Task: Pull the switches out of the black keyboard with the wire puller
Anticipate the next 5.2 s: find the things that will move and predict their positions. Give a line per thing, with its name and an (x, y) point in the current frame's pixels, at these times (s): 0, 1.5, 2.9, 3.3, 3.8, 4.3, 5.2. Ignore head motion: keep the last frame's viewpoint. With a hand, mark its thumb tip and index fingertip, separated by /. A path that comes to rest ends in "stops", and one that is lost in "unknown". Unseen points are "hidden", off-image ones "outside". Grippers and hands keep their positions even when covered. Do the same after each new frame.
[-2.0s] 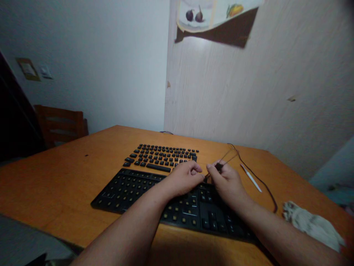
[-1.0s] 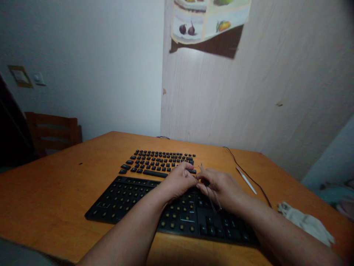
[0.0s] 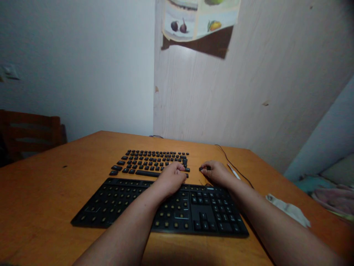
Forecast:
wire keycap puller with black handle: (208, 168) hidden (206, 179) (203, 182) (203, 179) (206, 173) (207, 167)
small black keycap: (201, 169) (196, 159) stops
left hand: (184, 177)/(185, 172) (184, 180)/(187, 177) (185, 180)/(187, 178) (184, 180)/(187, 178) (185, 182)/(188, 180) (189, 190)/(192, 188) (191, 183)/(190, 173)
right hand: (203, 171)/(201, 170) (197, 161)/(197, 161) (199, 187)/(199, 190) (195, 189)/(198, 194) (194, 186)/(200, 189) (198, 183)/(203, 186) (196, 166)/(193, 172)

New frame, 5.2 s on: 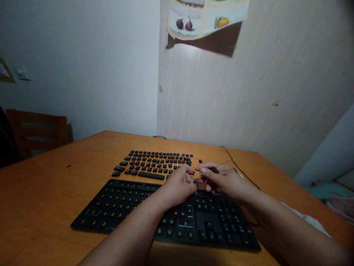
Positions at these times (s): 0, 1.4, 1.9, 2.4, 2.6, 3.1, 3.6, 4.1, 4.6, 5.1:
wire keycap puller with black handle: (213, 171) (217, 161) (211, 160) (215, 157) (223, 157) (228, 182) (217, 190) (214, 187) (215, 187) (221, 182)
small black keycap: (196, 183) (210, 163) (205, 161) stops
left hand: (196, 188)/(195, 176) (192, 181)/(191, 174) (192, 183)/(193, 177) (191, 184)/(193, 178) (193, 185)/(194, 179) stops
right hand: (201, 170)/(198, 175) (212, 165)/(211, 164) (208, 163)/(206, 163) (209, 159)/(208, 157) (216, 157)/(211, 160) (217, 187)/(217, 190) (210, 196)/(211, 201) (207, 195)/(211, 202) (204, 193)/(211, 200) (210, 188)/(216, 194)

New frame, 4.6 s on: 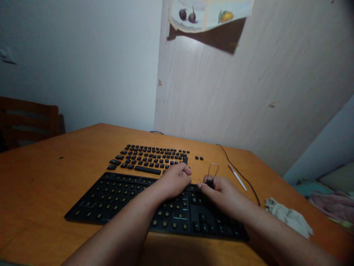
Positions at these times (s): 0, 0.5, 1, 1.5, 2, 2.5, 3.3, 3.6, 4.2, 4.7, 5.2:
wire keycap puller with black handle: (210, 183) (216, 177) (216, 177) (222, 172) (220, 175) (209, 184) hidden hidden (226, 159) (208, 189) (203, 190)
small black keycap: hidden hidden hidden (202, 179) (196, 178) (197, 177) (207, 159) stops
left hand: (189, 181)/(190, 177) (189, 181)/(190, 178) (189, 182)/(191, 179) (199, 185)/(200, 179) (196, 184)/(196, 179) (196, 184)/(197, 180) (195, 179)/(195, 173) (195, 181)/(196, 173) (194, 177)/(194, 171) stops
right hand: (199, 188)/(205, 195) (205, 183)/(210, 189) (207, 183)/(210, 188) (209, 170)/(212, 180) (209, 173)/(202, 169) (202, 184)/(197, 179) (209, 161)/(207, 159) (207, 161)/(205, 159) (212, 159)/(212, 161) (199, 196)/(196, 200) (197, 197)/(193, 201)

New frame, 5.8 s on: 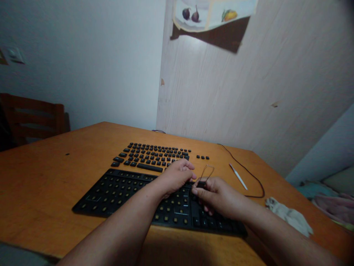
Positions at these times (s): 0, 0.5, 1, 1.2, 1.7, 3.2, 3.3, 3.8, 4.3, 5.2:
wire keycap puller with black handle: (202, 185) (207, 183) (216, 174) (214, 175) (207, 182) (209, 157) (215, 156) (214, 181) (208, 188) (216, 174)
small black keycap: hidden hidden (200, 179) (197, 179) (196, 178) (198, 161) stops
left hand: (193, 175)/(194, 169) (194, 178)/(195, 172) (199, 182)/(199, 178) (196, 182)/(196, 174) (198, 180)/(194, 165) (189, 170)/(188, 164) (189, 170)/(189, 164) (190, 171)/(189, 165) (191, 172)/(189, 166) (197, 179)/(196, 176)
right hand: (192, 190)/(197, 197) (196, 186)/(202, 191) (202, 173)/(206, 180) (204, 173)/(200, 178) (200, 182)/(197, 179) (201, 158)/(201, 159) (205, 156)/(202, 160) (202, 188)/(207, 188) (198, 192)/(201, 195) (204, 179)/(207, 183)

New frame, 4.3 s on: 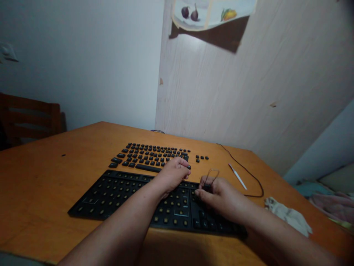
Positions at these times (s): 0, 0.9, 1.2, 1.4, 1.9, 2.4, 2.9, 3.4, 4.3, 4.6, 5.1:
wire keycap puller with black handle: (207, 188) (216, 175) (216, 176) (215, 177) (207, 184) (209, 176) (210, 160) (212, 166) (222, 186) (217, 187) (216, 190)
small black keycap: hidden hidden (200, 183) (196, 180) (195, 178) (198, 174) (203, 162) stops
left hand: (190, 172)/(189, 166) (197, 179)/(196, 177) (198, 184)/(199, 180) (196, 182)/(196, 176) (194, 179)/(193, 169) (195, 176)/(192, 167) (195, 173)/(191, 167) (195, 173)/(192, 168) (196, 175)/(193, 170) stops
right hand: (198, 193)/(201, 196) (203, 179)/(207, 184) (203, 175)/(205, 182) (203, 174)/(201, 181) (199, 184)/(196, 180) (202, 177)/(200, 173) (205, 162)/(205, 162) (203, 162)/(203, 162) (207, 187)/(215, 194) (205, 189)/(211, 194) (206, 191)/(209, 196)

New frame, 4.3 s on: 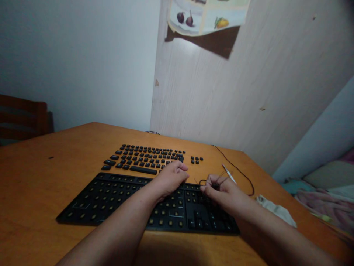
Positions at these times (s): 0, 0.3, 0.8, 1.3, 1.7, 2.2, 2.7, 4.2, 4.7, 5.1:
wire keycap puller with black handle: (216, 186) (211, 188) (210, 190) (218, 186) (219, 182) (215, 201) (218, 193) (214, 187) (214, 187) (212, 191)
small black keycap: hidden hidden hidden hidden (199, 187) (200, 184) (202, 181) (197, 181) (198, 179) (197, 183)
left hand: (192, 176)/(188, 171) (191, 176)/(188, 172) (191, 178)/(189, 173) (192, 180)/(190, 175) (197, 188)/(198, 184) (196, 189)/(196, 186) (200, 187)/(200, 181) (194, 180)/(195, 175) (197, 181)/(196, 176) (194, 184)/(195, 176)
right hand: (202, 188)/(209, 194) (200, 190)/(205, 194) (201, 192)/(203, 197) (207, 187)/(213, 194) (206, 178)/(212, 189) (211, 207)/(205, 204) (208, 180)/(205, 187) (202, 186)/(198, 182) (203, 186)/(200, 181) (203, 189)/(197, 180)

